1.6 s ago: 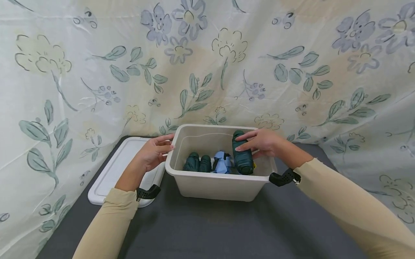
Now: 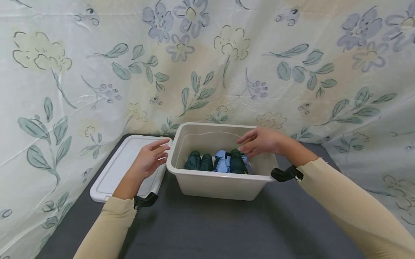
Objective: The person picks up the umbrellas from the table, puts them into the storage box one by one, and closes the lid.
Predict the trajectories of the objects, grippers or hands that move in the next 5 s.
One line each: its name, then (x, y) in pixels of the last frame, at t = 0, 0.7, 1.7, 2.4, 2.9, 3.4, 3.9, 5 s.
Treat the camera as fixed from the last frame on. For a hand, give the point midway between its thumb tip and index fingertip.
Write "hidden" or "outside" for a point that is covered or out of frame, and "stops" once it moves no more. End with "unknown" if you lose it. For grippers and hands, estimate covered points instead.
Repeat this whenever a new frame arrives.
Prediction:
left hand: (169, 143) (156, 156) (139, 160) stops
right hand: (241, 147) (259, 144) (268, 177) (268, 182) stops

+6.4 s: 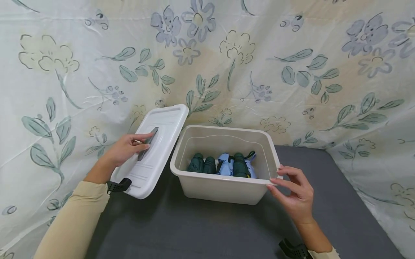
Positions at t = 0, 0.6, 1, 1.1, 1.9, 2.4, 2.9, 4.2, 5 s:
white box lid with gray handle: (149, 148) (164, 142) (181, 138) (184, 138) (208, 141) (218, 142) (221, 144) (225, 150) (226, 151)
left hand: (152, 141) (167, 133) (184, 131) (188, 131) (212, 137) (222, 139) (226, 142) (231, 148) (231, 151)

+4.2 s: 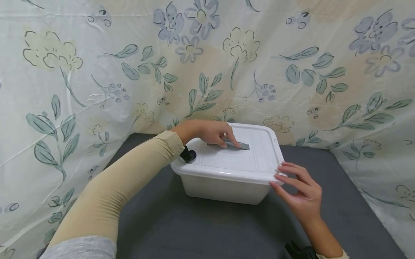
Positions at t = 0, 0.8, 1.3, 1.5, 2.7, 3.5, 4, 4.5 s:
left hand: (234, 147) (234, 150) (226, 147) (216, 144) (199, 136) (200, 135) unknown

